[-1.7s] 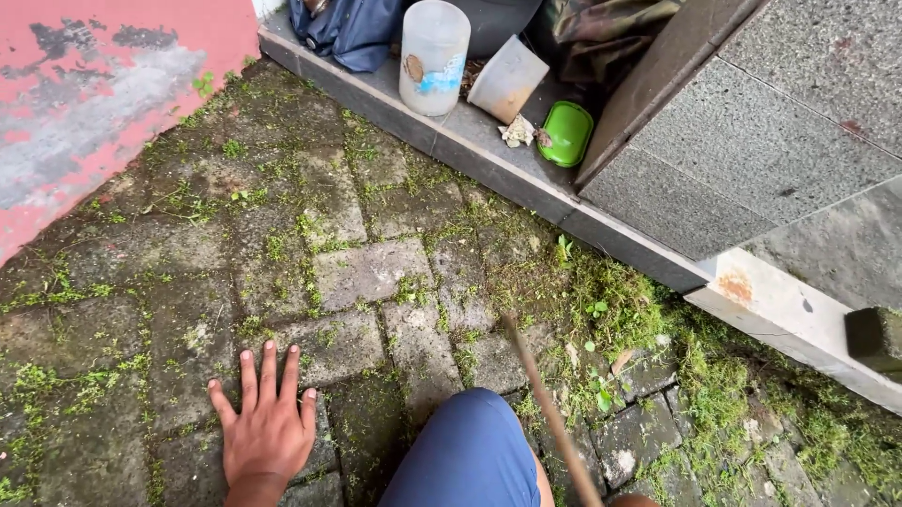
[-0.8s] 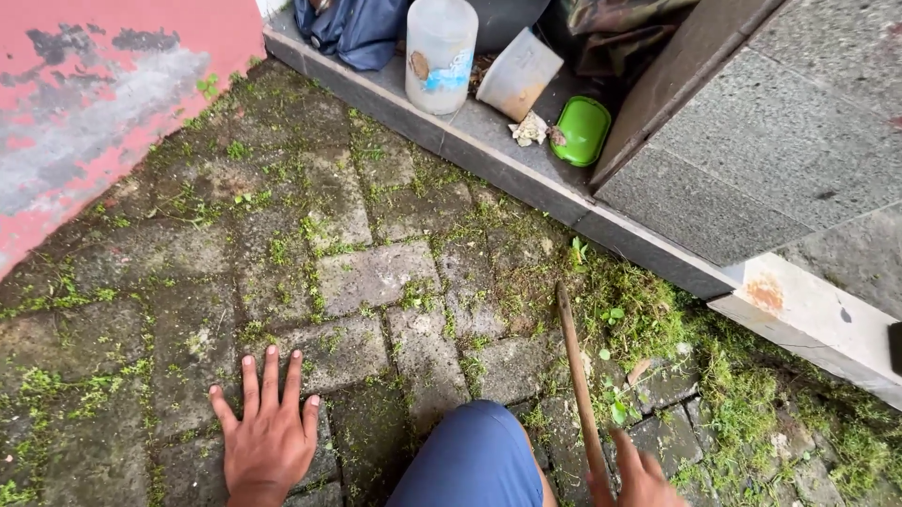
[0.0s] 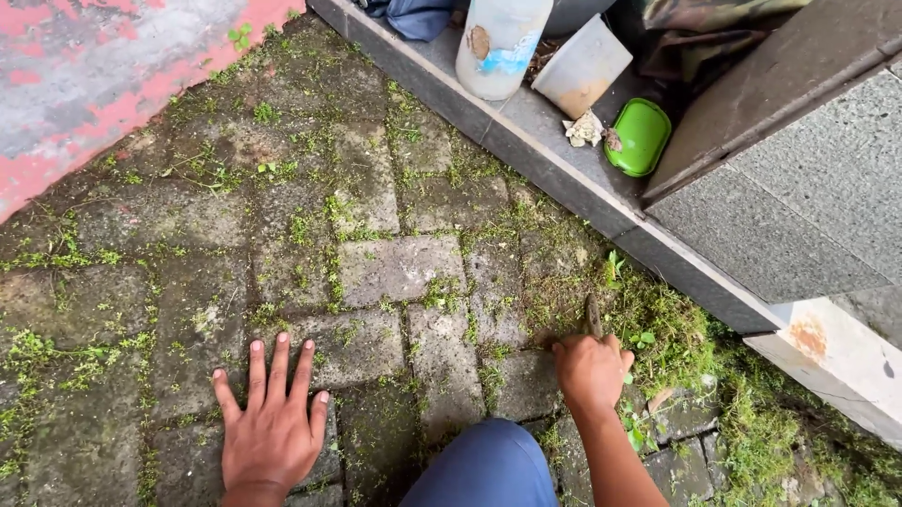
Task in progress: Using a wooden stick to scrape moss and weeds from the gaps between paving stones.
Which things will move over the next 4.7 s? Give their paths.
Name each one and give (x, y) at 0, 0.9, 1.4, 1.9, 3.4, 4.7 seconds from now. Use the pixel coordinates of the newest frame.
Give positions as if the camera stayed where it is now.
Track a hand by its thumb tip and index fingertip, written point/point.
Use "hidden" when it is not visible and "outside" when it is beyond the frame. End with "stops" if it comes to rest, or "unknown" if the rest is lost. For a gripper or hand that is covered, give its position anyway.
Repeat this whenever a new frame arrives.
wooden stick: (595, 324) (602, 406) (602, 406) (602, 406) (602, 406) (605, 376)
right hand: (560, 342)/(563, 362) (492, 356)/(501, 354) (503, 358)/(495, 363) (466, 377)/(503, 375) (484, 374)/(479, 373) (592, 417)/(607, 388)

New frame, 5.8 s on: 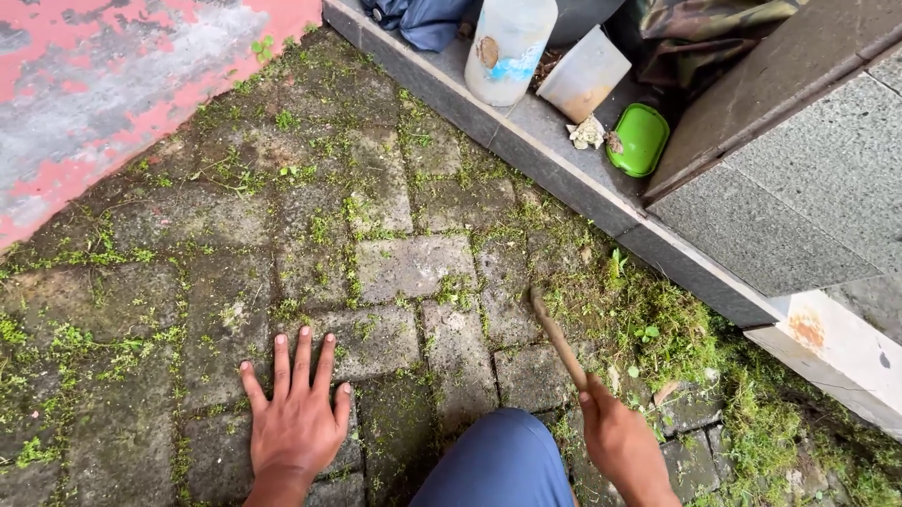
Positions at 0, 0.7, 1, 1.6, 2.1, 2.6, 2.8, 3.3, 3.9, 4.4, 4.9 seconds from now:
wooden stick: (571, 363) (560, 402) (544, 391) (623, 362) (574, 368) (569, 384) (637, 374) (581, 364) (630, 333) (632, 324) (614, 314)
right hand: (582, 394)/(583, 378) (591, 420)/(600, 444) (577, 427)/(575, 409) (629, 390)/(628, 391) (589, 397)/(593, 387) (597, 417)/(599, 404) (637, 403)/(642, 398) (595, 407)/(591, 368) (656, 375)/(642, 349) (644, 367)/(645, 337) (620, 350)/(620, 326)

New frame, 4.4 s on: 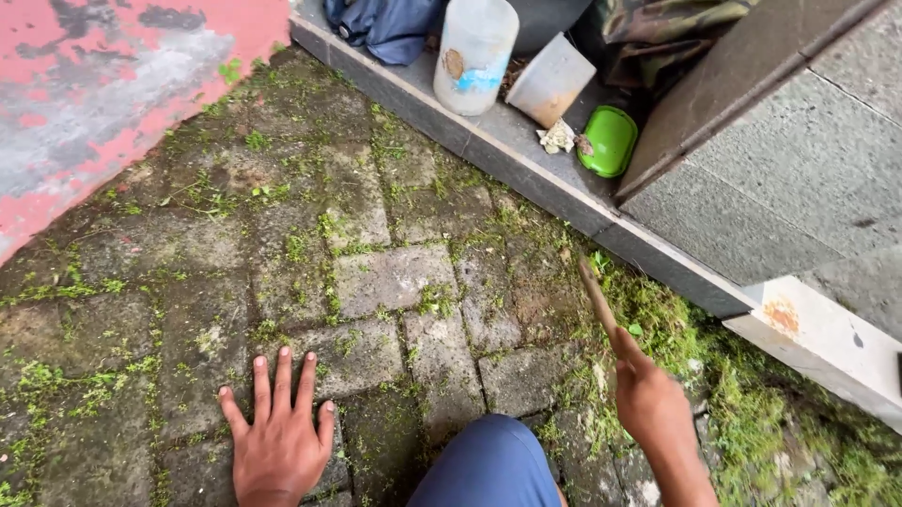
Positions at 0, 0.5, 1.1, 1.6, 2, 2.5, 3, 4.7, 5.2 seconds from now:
wooden stick: (609, 321) (592, 313) (616, 491) (652, 506) (701, 450) (715, 466) (574, 426) (724, 472) (670, 392)
right hand: (623, 363)/(622, 333) (599, 348)/(599, 324) outside/(652, 497) outside outside/(717, 473) outside/(734, 488) (609, 505)/(636, 438) outside (716, 503)/(712, 472)

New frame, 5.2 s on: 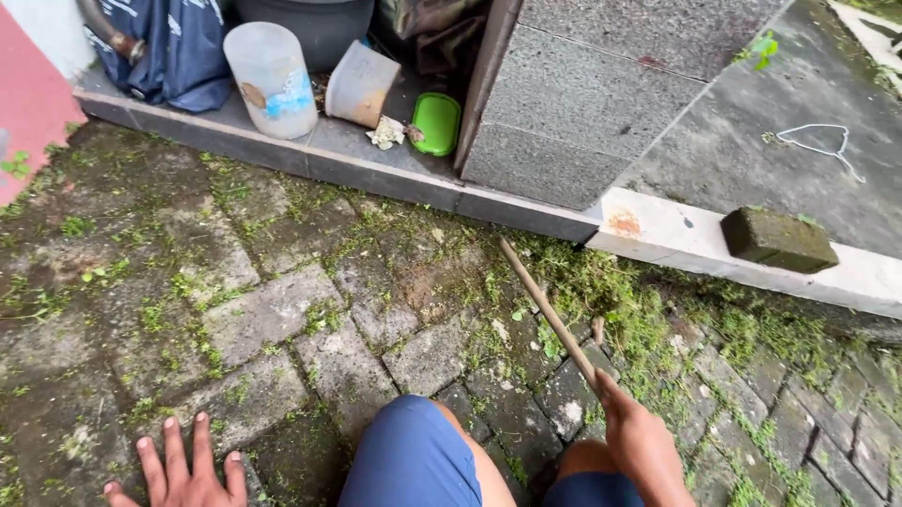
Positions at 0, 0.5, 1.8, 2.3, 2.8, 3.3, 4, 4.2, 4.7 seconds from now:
wooden stick: (554, 321) (631, 363) (590, 348) (617, 350) (572, 350) (556, 372) (591, 338) (588, 343) (613, 346)
right hand: (610, 398)/(605, 374) (668, 471)/(665, 434) (649, 429)/(653, 405) (661, 424)/(667, 406) (630, 437)/(631, 409) (632, 472)/(620, 441) (650, 418)/(646, 400) (644, 419)/(644, 404) (673, 418)/(668, 397)

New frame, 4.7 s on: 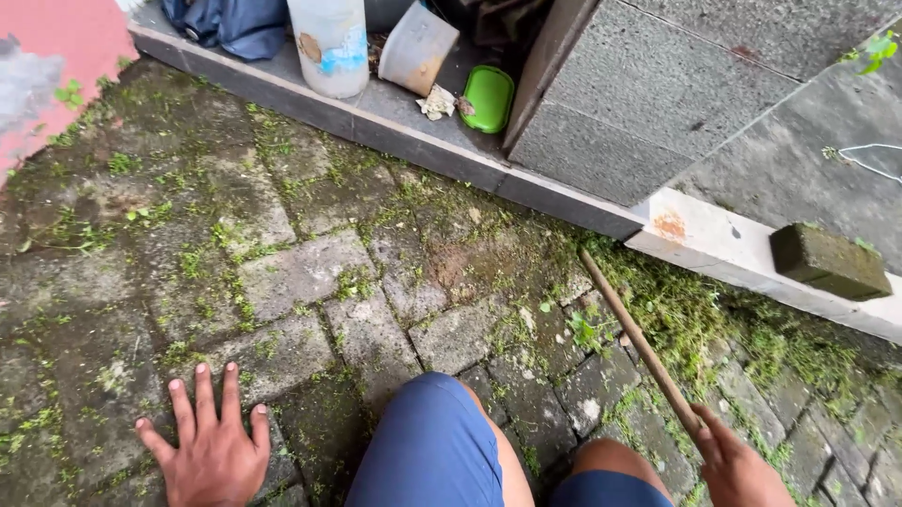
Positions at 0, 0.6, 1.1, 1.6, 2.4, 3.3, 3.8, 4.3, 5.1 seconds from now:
wooden stick: (643, 346) (621, 343) (631, 352) (600, 345) (645, 359) (653, 379) (657, 389) (627, 340) (628, 345)
right hand: (698, 427)/(694, 404) (679, 427)/(672, 394) (681, 445)/(676, 412) (661, 458)/(659, 413) (677, 446)/(686, 418) unknown

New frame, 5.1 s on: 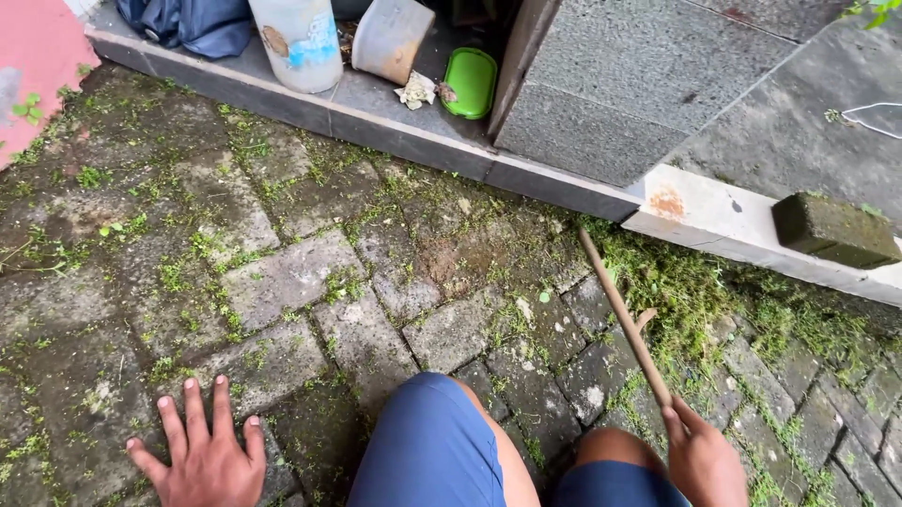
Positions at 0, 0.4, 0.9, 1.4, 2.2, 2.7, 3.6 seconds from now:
wooden stick: (629, 328) (704, 373) (657, 346) (668, 358) (645, 336) (635, 358) (627, 334)
right hand: (666, 408)/(672, 401) (722, 464)/(722, 448) (692, 425)/(699, 419) (696, 436)/(700, 431) (678, 418)/(684, 412) (677, 449)/(684, 436) (660, 422)/(668, 412)

